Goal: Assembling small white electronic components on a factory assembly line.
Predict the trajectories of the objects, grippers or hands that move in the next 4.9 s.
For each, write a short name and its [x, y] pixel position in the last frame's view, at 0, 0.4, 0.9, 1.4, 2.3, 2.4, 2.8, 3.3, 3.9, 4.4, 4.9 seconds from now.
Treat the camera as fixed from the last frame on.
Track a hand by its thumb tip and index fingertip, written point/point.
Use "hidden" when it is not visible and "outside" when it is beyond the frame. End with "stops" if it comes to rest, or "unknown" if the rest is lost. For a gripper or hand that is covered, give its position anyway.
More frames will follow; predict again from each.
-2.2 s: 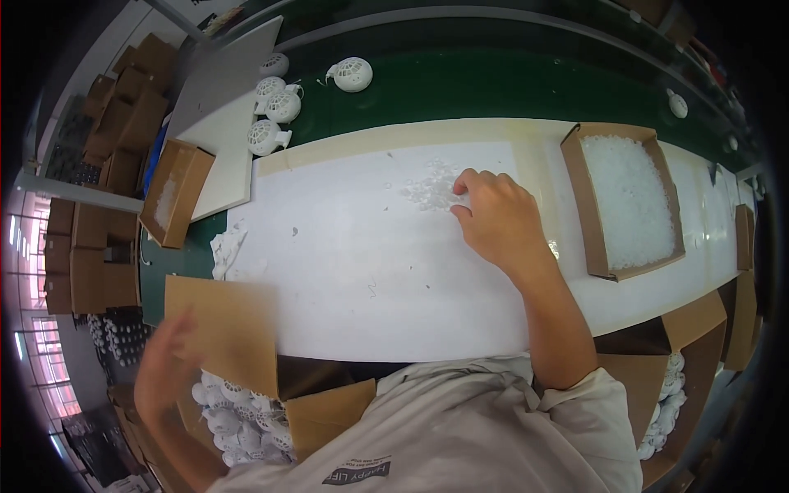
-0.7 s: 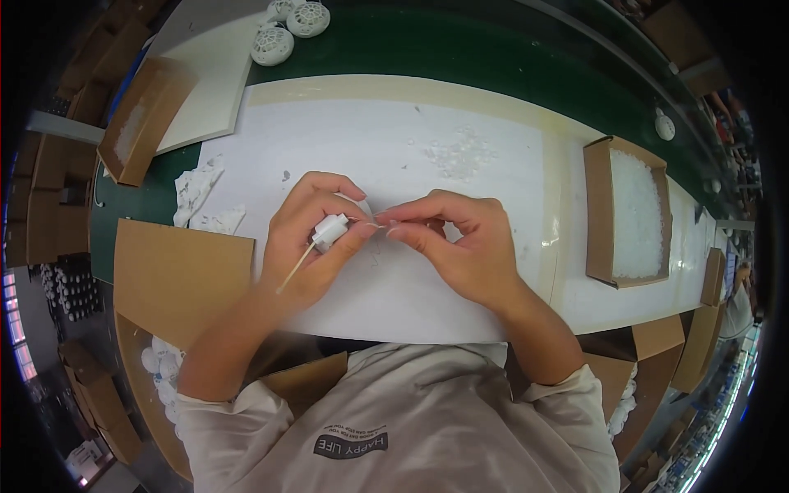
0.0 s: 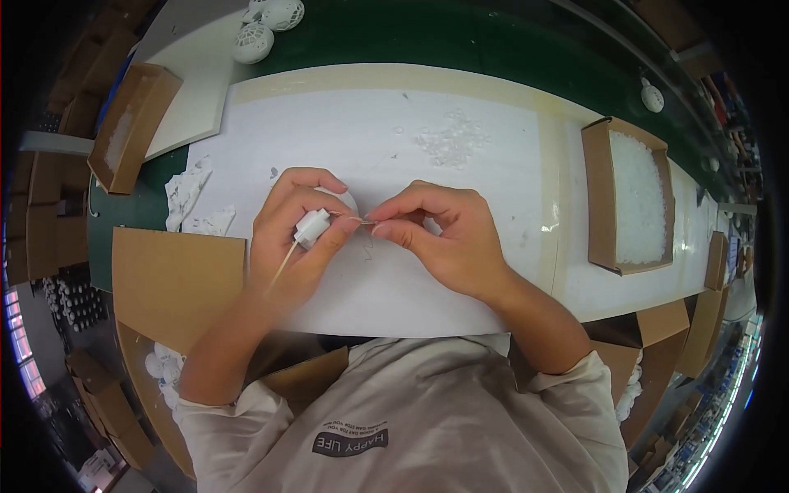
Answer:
white round mini fan head with wires: [325, 219] [349, 236] [364, 284] [372, 292] [357, 233] [344, 235] [329, 228] [339, 228] [360, 253] [362, 257] [151, 326]
small clear plastic ring: [370, 224] [375, 222] [374, 249] hidden hidden hidden hidden hidden hidden hidden hidden
small clear plastic ring: hidden hidden hidden hidden [442, 245] [422, 234] [407, 217] [400, 210] [381, 219] hidden hidden
left hand: [350, 223]/[342, 218] [374, 246]/[367, 191] [361, 256]/[390, 214] [387, 262]/[402, 252] [331, 211]/[362, 187] [328, 227]/[355, 188] [359, 245]/[345, 195] [363, 249]/[346, 193] [381, 275]/[377, 198] [383, 270]/[380, 228] [169, 336]/[166, 306]
right hand: [380, 230]/[374, 218] [378, 231]/[371, 218] [385, 251]/[376, 242] [397, 262]/[394, 253] [461, 255]/[451, 234] [444, 244]/[438, 224] [409, 227]/[404, 208] [404, 224]/[402, 205] [390, 233]/[385, 213] [389, 225]/[387, 217] [455, 256]/[450, 233]

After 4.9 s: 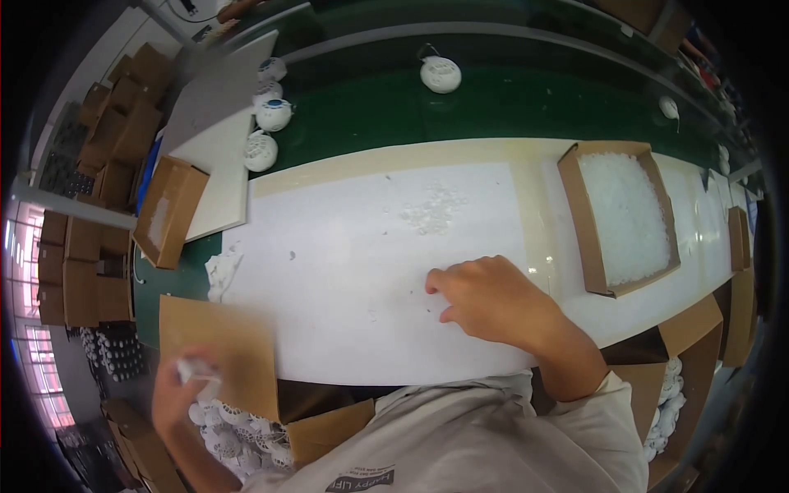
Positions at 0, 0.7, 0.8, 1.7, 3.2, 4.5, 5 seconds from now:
white round mini fan head with wires: [259, 150] [259, 150] [259, 150] [314, 296] [350, 321] [355, 336] [355, 341]
left hand: [210, 380]/[209, 357] [220, 234]/[226, 200] [237, 176]/[243, 146] [300, 270]/[309, 235] [365, 325]/[375, 284] [334, 284]/[360, 246] [330, 289]/[369, 255]
right hand: [449, 308]/[442, 289] [450, 277]/[445, 277] [426, 284]/[423, 287] [385, 273]/[379, 263] [392, 299]/[385, 282] [376, 305]/[368, 293] [372, 304]/[380, 303]

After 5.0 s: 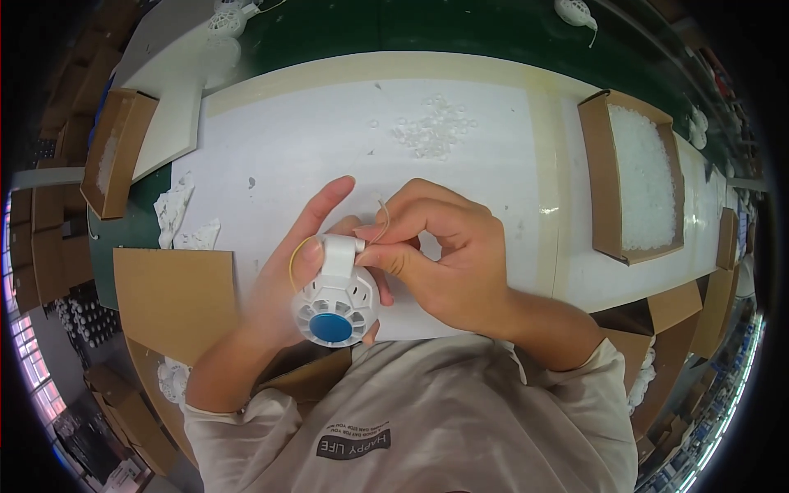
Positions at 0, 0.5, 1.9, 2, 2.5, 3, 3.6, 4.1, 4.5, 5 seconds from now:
white round mini fan head with wires: [337, 298] [349, 297] [344, 252] [343, 248] [323, 235] [340, 261] [337, 247] [344, 263] [351, 289] [283, 307]
small clear plastic ring: hidden hidden hidden hidden [374, 194] [364, 223] [363, 216] [355, 225] hidden hidden
left hand: [307, 238]/[353, 185] [339, 235]/[362, 199] [312, 219]/[309, 205] [312, 213]/[309, 204] [280, 192]/[287, 185] [297, 220]/[306, 200] [313, 221]/[302, 217] [367, 261]/[343, 173] [341, 230]/[377, 205] [264, 261]/[295, 224]
right hand: [363, 255]/[373, 252] [388, 257]/[378, 236] [410, 181]/[401, 173] [414, 172]/[406, 161] [383, 198]/[371, 185] [365, 219]/[352, 218] [371, 216]/[354, 217] [367, 236]/[357, 220] [376, 238]/[378, 238] [412, 193]/[400, 164]

